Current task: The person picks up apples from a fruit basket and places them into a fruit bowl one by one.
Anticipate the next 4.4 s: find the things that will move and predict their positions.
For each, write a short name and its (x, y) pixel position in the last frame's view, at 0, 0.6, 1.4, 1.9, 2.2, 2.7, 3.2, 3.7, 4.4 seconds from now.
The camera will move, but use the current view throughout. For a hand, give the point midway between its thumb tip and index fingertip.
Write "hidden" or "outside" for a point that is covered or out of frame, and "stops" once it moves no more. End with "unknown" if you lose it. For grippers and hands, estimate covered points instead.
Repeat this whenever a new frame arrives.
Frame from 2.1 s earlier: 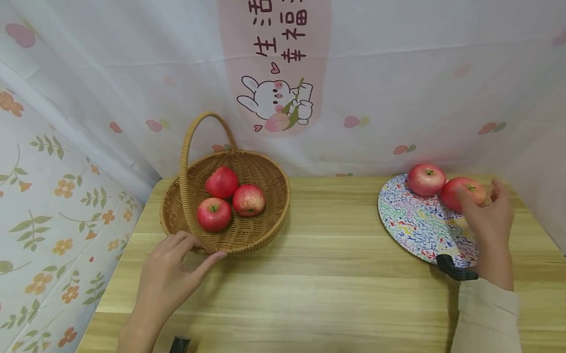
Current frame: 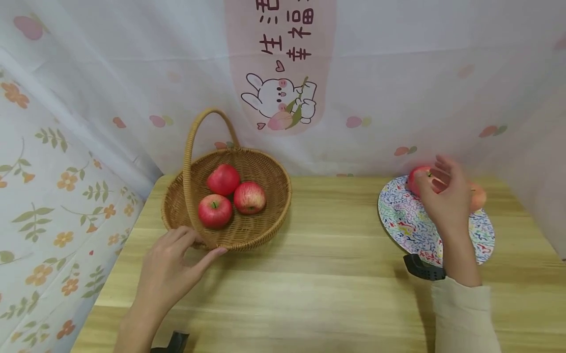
right hand: (433, 164) (382, 158) (317, 148) (275, 155) (257, 158) (239, 166) (222, 168) (214, 177) (219, 177)

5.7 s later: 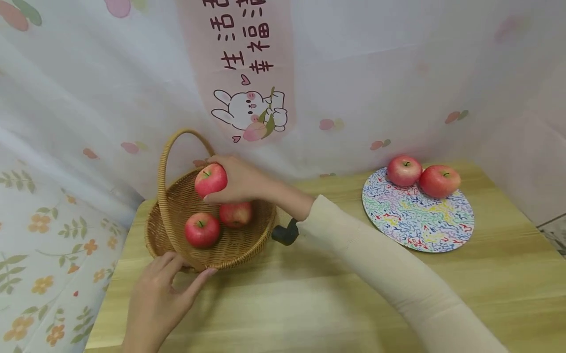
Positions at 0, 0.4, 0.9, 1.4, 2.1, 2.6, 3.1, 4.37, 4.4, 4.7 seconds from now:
red apple: (211, 181) (244, 172) (288, 172) (316, 176) (361, 179) (381, 177) (397, 180) (417, 190) stops
right hand: (207, 181) (239, 172) (283, 170) (315, 172) (358, 176) (377, 171) (396, 174) (416, 185) stops

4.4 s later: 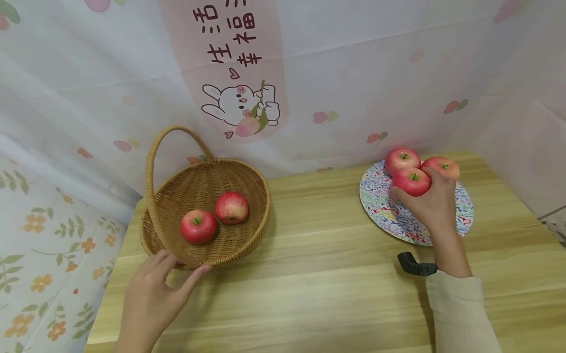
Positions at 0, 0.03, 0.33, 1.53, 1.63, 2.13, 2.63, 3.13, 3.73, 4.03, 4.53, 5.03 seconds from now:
right hand: (413, 179) (414, 179) (418, 180) (416, 183) (417, 183) (420, 179) (423, 170) (397, 169) (367, 171) (347, 170) (303, 171) (260, 170)

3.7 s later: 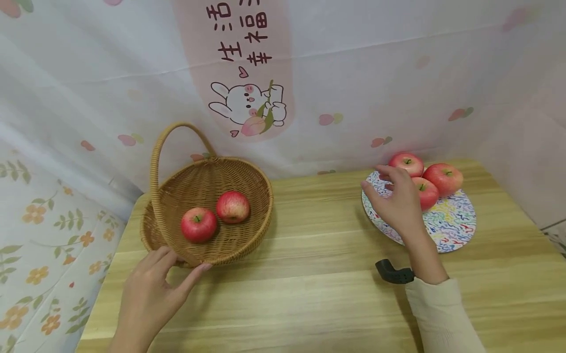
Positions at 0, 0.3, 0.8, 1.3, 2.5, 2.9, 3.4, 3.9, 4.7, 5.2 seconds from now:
right hand: (371, 175) (351, 173) (307, 172) (265, 170) (217, 193) (218, 207) (231, 211) (232, 216) (229, 212) (226, 202)

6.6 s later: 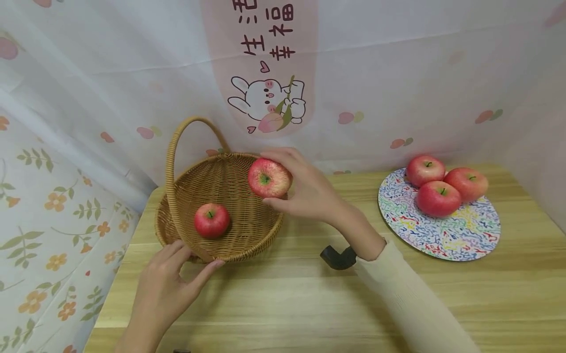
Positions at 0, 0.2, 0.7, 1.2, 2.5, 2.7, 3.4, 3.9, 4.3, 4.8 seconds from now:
red and yellow streaked apple: (269, 178) (281, 180) (314, 185) (331, 186) (389, 180) (398, 180) (422, 181) (403, 185) (397, 186) (397, 185)
right hand: (265, 179) (277, 180) (310, 185) (330, 185) (389, 173) (398, 174) (421, 173) (404, 179) (398, 181) (399, 179)

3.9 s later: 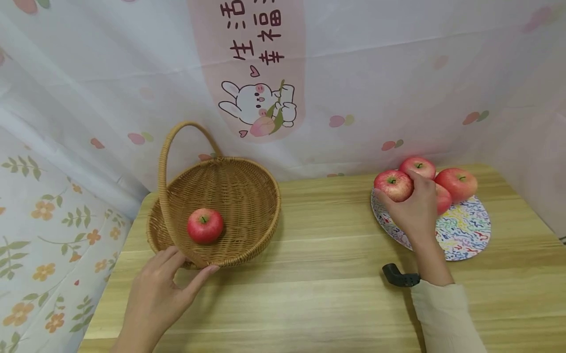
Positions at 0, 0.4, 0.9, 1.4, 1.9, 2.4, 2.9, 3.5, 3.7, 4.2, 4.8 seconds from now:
right hand: (395, 180) (390, 182) (391, 180) (393, 181) (397, 177) (385, 175) (368, 173) (343, 174) (329, 174) (292, 168) (235, 178)

